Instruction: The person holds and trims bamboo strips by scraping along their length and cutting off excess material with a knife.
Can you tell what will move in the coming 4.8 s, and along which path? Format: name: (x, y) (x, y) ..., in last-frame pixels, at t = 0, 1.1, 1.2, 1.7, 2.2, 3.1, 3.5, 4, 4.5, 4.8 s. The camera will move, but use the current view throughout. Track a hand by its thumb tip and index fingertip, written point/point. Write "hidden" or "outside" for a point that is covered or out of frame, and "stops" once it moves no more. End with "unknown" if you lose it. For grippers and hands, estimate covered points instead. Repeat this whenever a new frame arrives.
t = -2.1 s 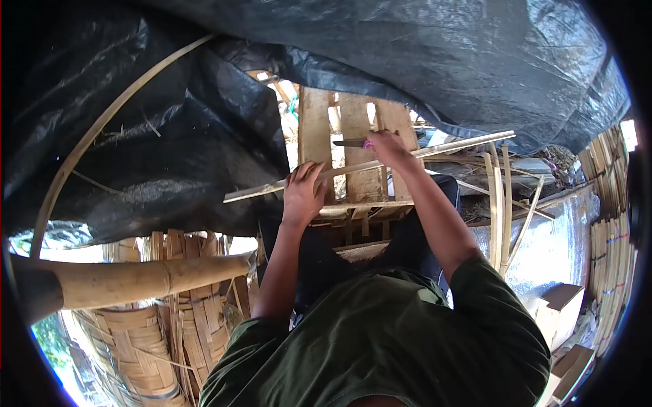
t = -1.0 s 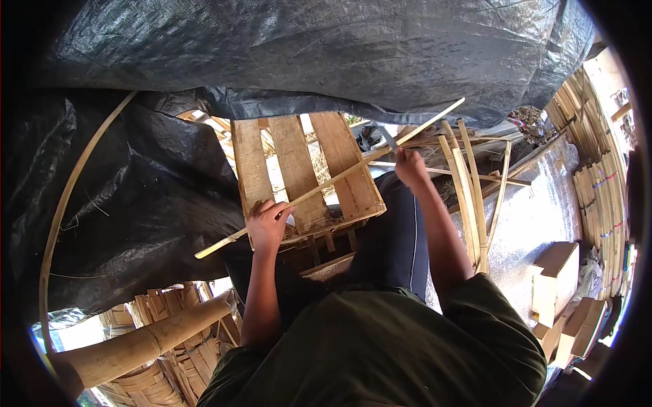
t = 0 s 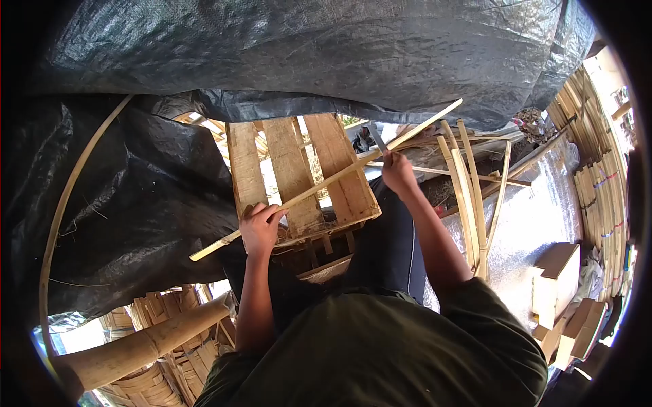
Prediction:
long thin bamboo strip: (332, 179) (331, 182) (329, 182) (329, 182) (325, 183) (321, 186) (321, 190) (316, 193) stops

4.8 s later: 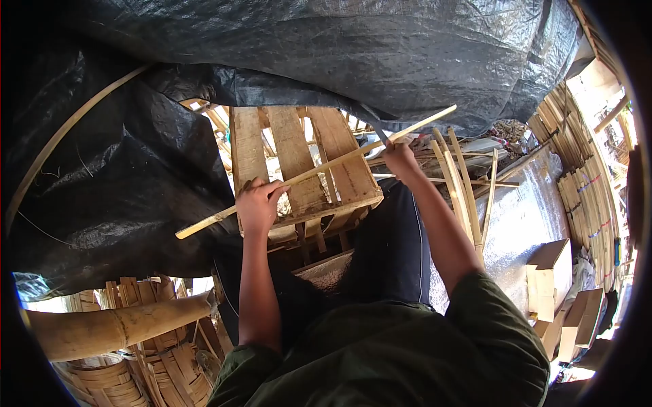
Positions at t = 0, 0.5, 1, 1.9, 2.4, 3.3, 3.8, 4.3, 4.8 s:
long thin bamboo strip: (320, 169) (323, 170) (325, 169) (322, 171) (323, 171) (335, 165) (332, 166) (330, 169) (328, 170)
knife with pink handle: (384, 138) (385, 139) (389, 140) (383, 145) (381, 145) (400, 134) (384, 147) (392, 142) (386, 143)
left hand: (287, 188)/(281, 184) (289, 191)/(283, 185) (290, 190)/(283, 184) (288, 189)/(281, 185) (289, 190)/(282, 186) (303, 183)/(294, 179) stops
right hand: (387, 140)/(389, 156) (393, 142)/(393, 154) (396, 139)/(398, 150) (389, 142)/(394, 160) (385, 144)/(389, 159) (403, 141)/(396, 151) (387, 144)/(389, 159) (398, 141)/(402, 153) (390, 144)/(395, 155)

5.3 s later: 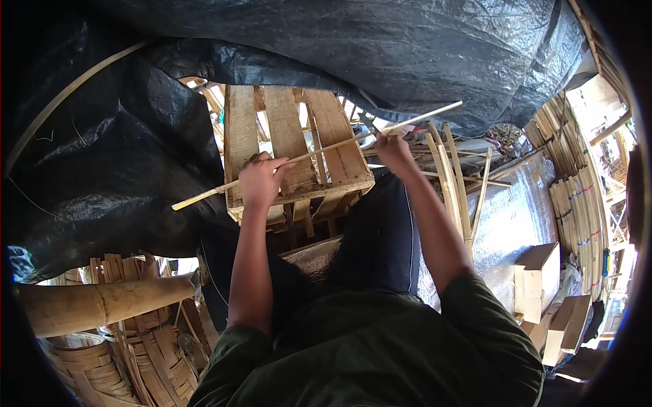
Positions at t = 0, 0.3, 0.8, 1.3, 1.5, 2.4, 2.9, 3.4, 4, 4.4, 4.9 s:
long thin bamboo strip: (319, 152) (319, 151) (324, 148) (320, 150) (325, 147) (354, 138) (352, 138) (350, 138) (347, 140) (343, 139) (341, 139)
knife with pink handle: (374, 130) (372, 130) (366, 131) (376, 120) (379, 119) (375, 132) (404, 126) (401, 128) (406, 134) (405, 130) (358, 137)
left hand: (292, 164)/(286, 160) (291, 165)/(286, 162) (290, 164)/(285, 160) (284, 163)/(280, 160) (269, 172)/(263, 166) (286, 159)/(279, 152) stops
right hand: (381, 131)/(389, 141) (378, 131)/(380, 145) (373, 134)/(379, 143) (368, 129)/(376, 142) (370, 132)/(376, 141) (389, 139)/(387, 146) (402, 130)/(402, 145) (405, 130)/(405, 145) (405, 137)/(404, 149) (400, 133)/(402, 148) (371, 141)/(374, 154)

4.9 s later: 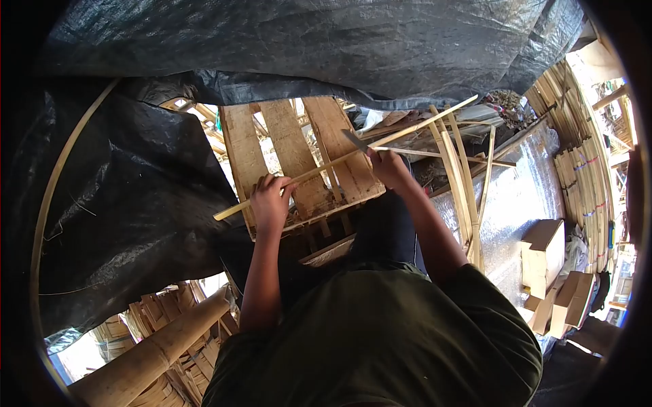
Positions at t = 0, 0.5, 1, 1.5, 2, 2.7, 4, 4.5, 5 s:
knife with pink handle: (362, 147) (408, 175) (427, 160) (388, 129) (352, 117) (349, 120) (394, 138) (384, 142) (380, 143)
right hand: (376, 151)/(380, 162) (414, 175)/(411, 191) (429, 163)/(418, 167) (391, 130)/(392, 133) (356, 126)/(370, 124) (360, 130)/(369, 119) (396, 142)/(397, 155) (390, 145)/(391, 153) (384, 150)/(390, 157)

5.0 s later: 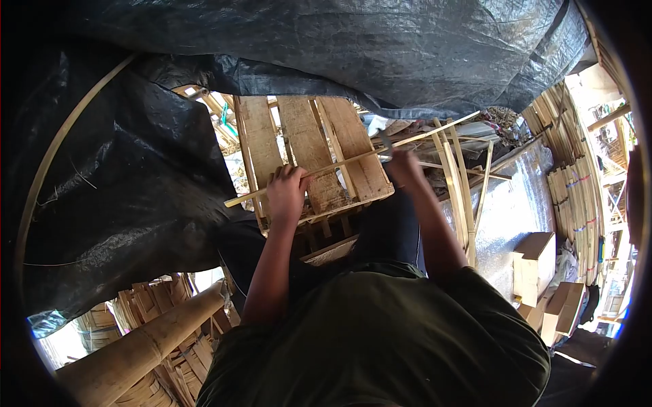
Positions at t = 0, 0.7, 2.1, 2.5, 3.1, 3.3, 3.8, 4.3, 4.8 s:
long thin bamboo strip: (354, 159) (353, 158) (351, 159) (352, 158) (350, 159) (351, 159) (348, 160) (358, 161) (384, 146)
knife with pink handle: (389, 147) (413, 142) (384, 154) (365, 158) (397, 147) (345, 160) (343, 161) (388, 136) (414, 125)
right hand: (393, 154)/(398, 161) (400, 155)/(401, 160) (385, 163)/(388, 174) (375, 172)/(374, 174) (389, 160)/(389, 165) (355, 166)/(357, 171) (347, 176)/(349, 182) (380, 144)/(381, 154) (407, 133)/(409, 142)

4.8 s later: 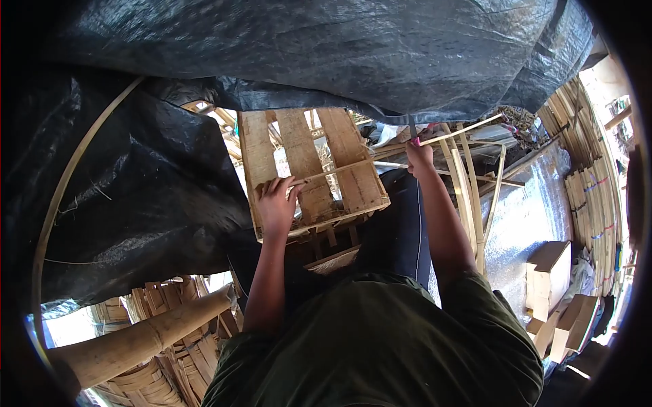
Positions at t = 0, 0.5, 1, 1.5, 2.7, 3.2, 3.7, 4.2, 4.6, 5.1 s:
long thin bamboo strip: (380, 157) (378, 156) (377, 157) (372, 160) (368, 160) stops
knife with pink handle: (414, 133) (422, 139) (416, 145) (375, 160) (379, 168) (370, 168) (421, 146) (362, 172) (355, 173) (398, 152)
right hand: (407, 141)/(409, 151) (423, 141)/(418, 156) (407, 151)/(407, 168) (388, 172)/(390, 180) (393, 170)/(392, 182) (379, 169)/(379, 183) (405, 154)/(399, 167) (374, 176)/(374, 187) (364, 177)/(360, 189) (374, 170)/(375, 180)

